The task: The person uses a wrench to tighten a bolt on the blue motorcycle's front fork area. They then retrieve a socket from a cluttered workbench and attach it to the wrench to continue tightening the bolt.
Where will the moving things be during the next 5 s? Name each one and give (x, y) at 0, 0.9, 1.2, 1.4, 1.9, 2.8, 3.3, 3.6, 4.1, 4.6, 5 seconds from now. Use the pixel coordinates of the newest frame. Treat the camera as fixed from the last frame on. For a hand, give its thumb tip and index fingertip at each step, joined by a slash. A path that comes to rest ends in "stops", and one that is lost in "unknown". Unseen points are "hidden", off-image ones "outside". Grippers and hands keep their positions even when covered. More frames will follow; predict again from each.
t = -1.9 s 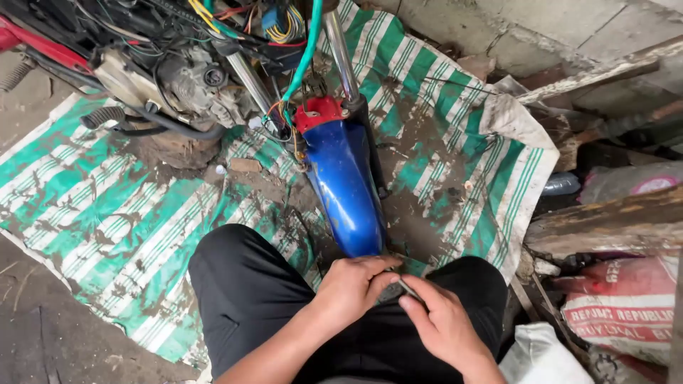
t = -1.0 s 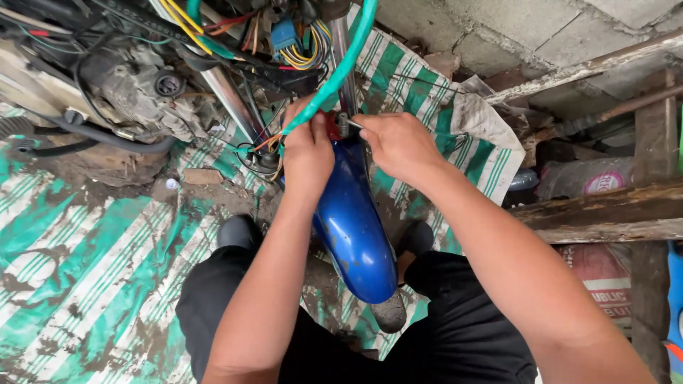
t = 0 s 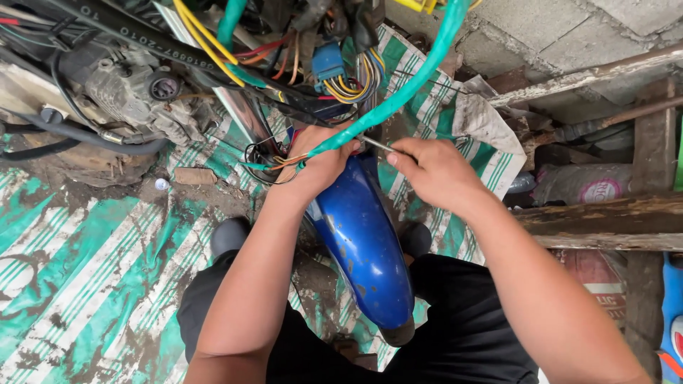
slim metal ratchet wrench: (381, 146) (368, 164) (370, 161) (356, 160) (343, 161) (384, 135) (386, 121) (394, 108) (388, 126) (383, 140) (345, 162)
left hand: (357, 138)/(342, 155) (360, 141)/(360, 128) (360, 144)/(358, 134) (364, 151)/(362, 135) (364, 147)/(349, 133) (357, 137)/(352, 132) (364, 134)/(344, 142) (366, 141)/(345, 146) (361, 131)/(344, 151) (363, 142)/(346, 143) (356, 141)/(355, 127)
right hand: (394, 155)/(391, 151) (365, 196)/(371, 170) (374, 190)/(372, 172) (340, 191)/(360, 170) (325, 189)/(342, 179) (418, 140)/(400, 133) (416, 111)/(399, 110) (411, 97)/(396, 96) (420, 117)/(409, 115) (410, 145)/(405, 140) (322, 205)/(341, 177)

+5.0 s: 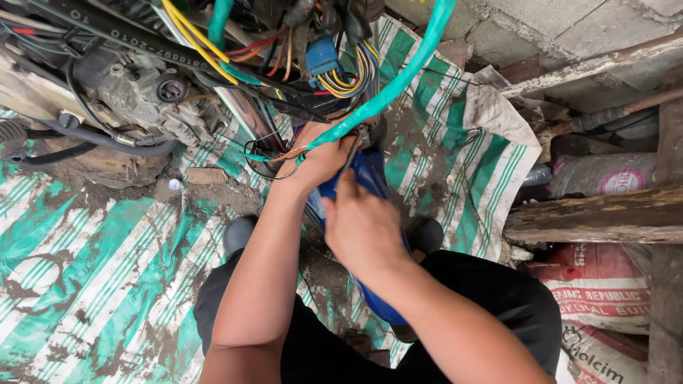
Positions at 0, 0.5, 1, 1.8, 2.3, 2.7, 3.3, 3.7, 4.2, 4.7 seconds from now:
slim metal ratchet wrench: (351, 157) (336, 165) (352, 158) (388, 121) (376, 155) (387, 138) (390, 129) (355, 165) (358, 162) (358, 154)
left hand: (362, 136)/(360, 121) (369, 136)/(357, 120) (341, 127)/(347, 130) (355, 128)/(354, 136) (360, 131)/(358, 118) (360, 136)/(355, 119) (354, 127)/(352, 111) (345, 137)/(359, 117) (361, 123)/(358, 129) (360, 129)/(360, 118)
right hand: (328, 201)/(347, 173) (317, 191)/(335, 162) (359, 180)/(354, 157) (424, 114)/(405, 111) (379, 177)/(378, 160) (415, 146)/(406, 139) (413, 134)/(408, 127) (354, 194)/(358, 181) (350, 190)/(362, 176) (350, 182)/(354, 167)

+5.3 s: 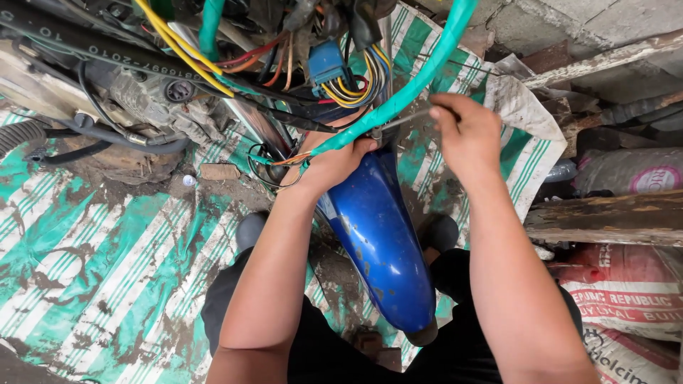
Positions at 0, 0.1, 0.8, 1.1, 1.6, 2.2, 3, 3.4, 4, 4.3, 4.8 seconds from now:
slim metal ratchet wrench: (403, 118) (404, 114) (366, 169) (362, 164) (405, 130) (375, 167) (359, 162) (387, 161) (358, 162) (406, 148) (404, 135)
left hand: (372, 132)/(366, 134) (364, 140)/(361, 145) (354, 134)/(362, 120) (359, 130)/(381, 110) (363, 140)/(362, 137) (368, 127)/(359, 134) (374, 128)/(368, 131) (368, 130)/(370, 125) (372, 132)/(385, 117) (375, 128)/(371, 118) (369, 133)/(361, 130)
right hand: (435, 111)/(430, 103) (432, 102)/(427, 91) (358, 201)/(368, 192) (342, 195)/(358, 184) (443, 130)/(444, 121) (383, 200)/(383, 192) (343, 195)/(357, 182) (396, 187)/(397, 179) (337, 193)/(345, 181) (440, 164)/(443, 154) (441, 141)/(438, 136)

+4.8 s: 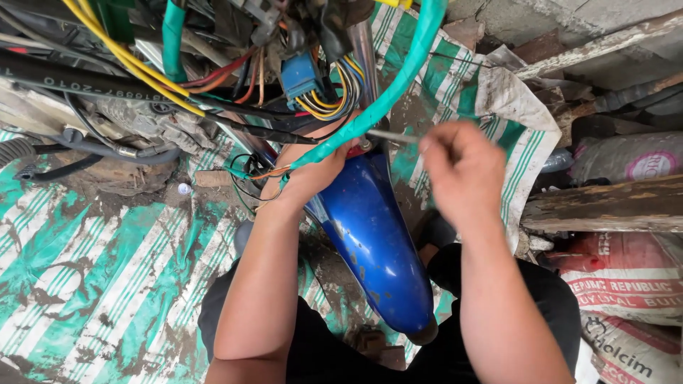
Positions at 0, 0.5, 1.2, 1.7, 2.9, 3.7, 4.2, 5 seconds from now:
slim metal ratchet wrench: (393, 137) (364, 166) (350, 157) (376, 164) (486, 198) (460, 182) (454, 187) (454, 187)
left hand: (357, 136)/(349, 134) (364, 131)/(357, 129) (366, 136)/(373, 122) (354, 131)/(369, 109) (363, 136)/(363, 132) (352, 127)/(336, 133) (352, 128)/(350, 130) (355, 134)/(352, 137)
right hand: (430, 141)/(427, 136) (367, 195)/(369, 186) (323, 193)/(336, 183) (389, 194)/(384, 187) (500, 205)/(493, 202) (471, 187)/(462, 187) (466, 190)/(458, 191) (465, 191)/(458, 192)

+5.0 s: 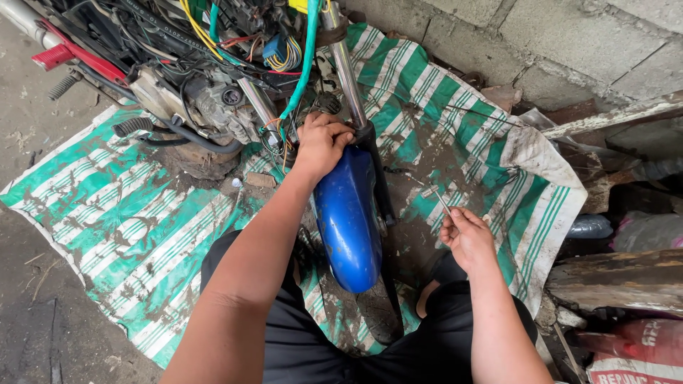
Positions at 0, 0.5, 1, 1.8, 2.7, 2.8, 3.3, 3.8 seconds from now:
slim metal ratchet wrench: (444, 205) (442, 205) (438, 202) (438, 204) (437, 206) (437, 205) (439, 224) (533, 367)
left hand: (352, 133)/(351, 137) (357, 134)/(349, 133) (355, 130)/(351, 133) (352, 128)/(353, 129) (356, 133)/(351, 132) (356, 130)/(351, 131) (374, 152)/(374, 144) (482, 349)/(483, 362)
right hand: (453, 210)/(447, 210) (451, 210)/(445, 210) (448, 208)/(442, 208) (448, 211)/(442, 210) (447, 210)/(441, 210) (447, 210)/(441, 210) (441, 216)/(433, 210) (503, 369)/(503, 347)

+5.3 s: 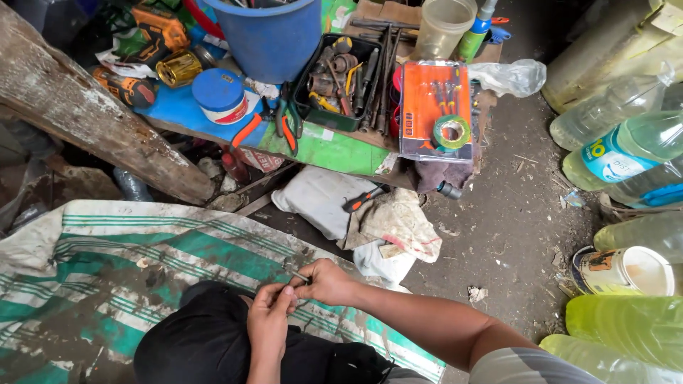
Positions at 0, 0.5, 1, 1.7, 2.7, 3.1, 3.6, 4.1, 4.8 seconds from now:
slim metal ratchet wrench: (300, 277) (472, 98) (398, 171) (311, 257) (277, 191) (305, 287) (311, 293) (306, 296) (306, 286)
small metal socket: hidden hidden hidden (305, 253) (277, 186) (303, 293) (307, 302) (300, 303) (299, 295)
left hand: (288, 288)/(289, 288) (292, 281)/(292, 277) (284, 280)/(288, 278) (287, 283)/(285, 274) (275, 279)/(275, 271) (294, 289)/(286, 275) (302, 301)/(297, 284) (291, 302)/(290, 288) (290, 301)/(292, 284)
right hand: (288, 294)/(290, 294) (493, 91)/(467, 94) (512, 41)/(498, 39) (313, 252)/(298, 259) (288, 192)/(255, 190) (295, 305)/(281, 285) (299, 303)/(291, 295) (289, 309)/(286, 301) (290, 302)/(283, 299)

